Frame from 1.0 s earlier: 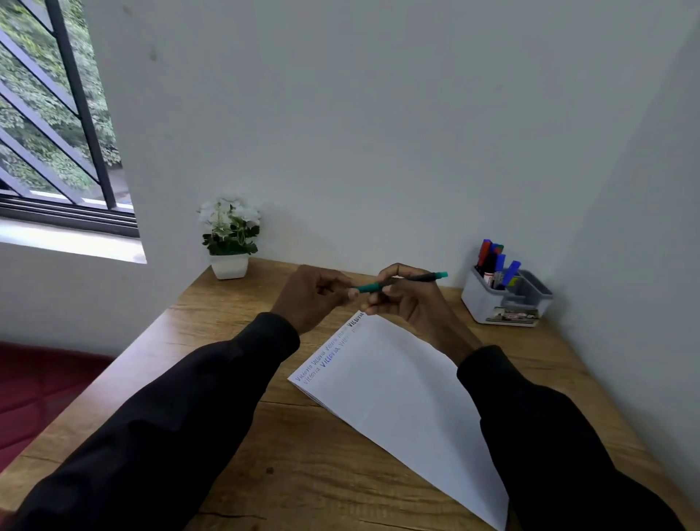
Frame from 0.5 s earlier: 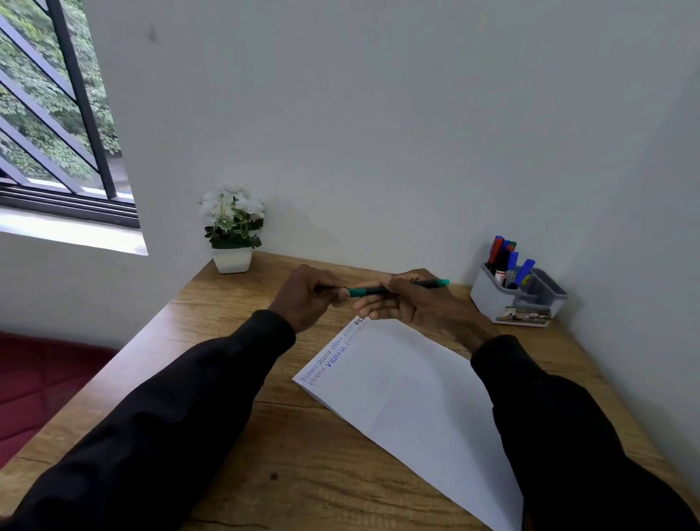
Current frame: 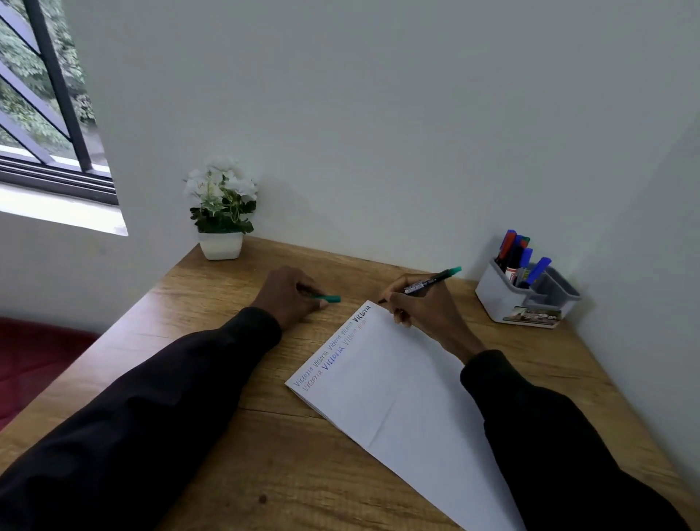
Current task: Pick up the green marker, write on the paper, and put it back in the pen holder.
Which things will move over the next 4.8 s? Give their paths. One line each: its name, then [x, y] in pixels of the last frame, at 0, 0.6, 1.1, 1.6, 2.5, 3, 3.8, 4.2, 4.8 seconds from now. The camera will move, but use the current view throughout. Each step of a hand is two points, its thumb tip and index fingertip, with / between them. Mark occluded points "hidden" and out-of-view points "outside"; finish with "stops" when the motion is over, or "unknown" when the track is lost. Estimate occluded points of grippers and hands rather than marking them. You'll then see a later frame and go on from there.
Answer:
black marker with green end: [423, 285] [409, 299] [407, 301] [409, 301] [410, 300] [411, 298] stops
left hand: [326, 303]/[326, 291] [355, 322]/[356, 302] stops
right hand: [391, 297]/[387, 299] [380, 308]/[385, 313] [378, 309]/[383, 315] [379, 311]/[382, 315] [381, 309]/[386, 315] [384, 309]/[388, 315] stops

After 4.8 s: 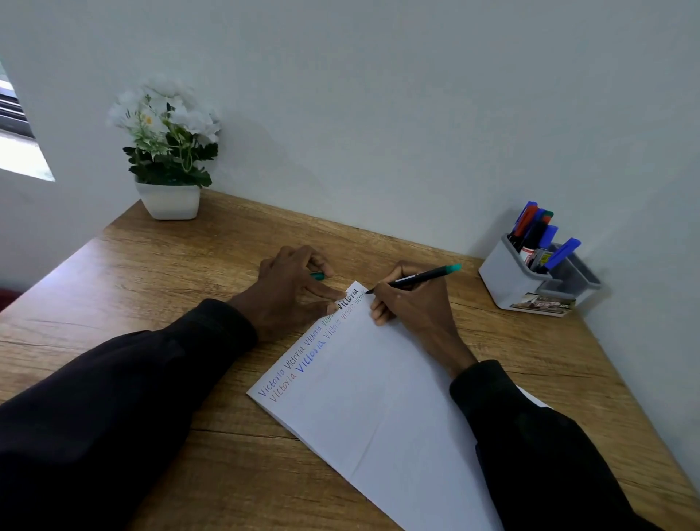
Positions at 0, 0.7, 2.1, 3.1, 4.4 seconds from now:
black marker with green end: [416, 279] [431, 273] [443, 319] [432, 311] [569, 243]
green marker cap: [316, 276] [305, 279] [336, 301] [407, 272] [554, 260]
left hand: [341, 307]/[343, 288] [330, 292]/[330, 265] [335, 316]/[342, 283] [408, 299]/[409, 272] [384, 285]/[381, 262]
right hand: [382, 291]/[383, 295] [390, 275]/[390, 274] [442, 318]/[436, 307] [420, 315]/[431, 272] [568, 243]/[564, 236]

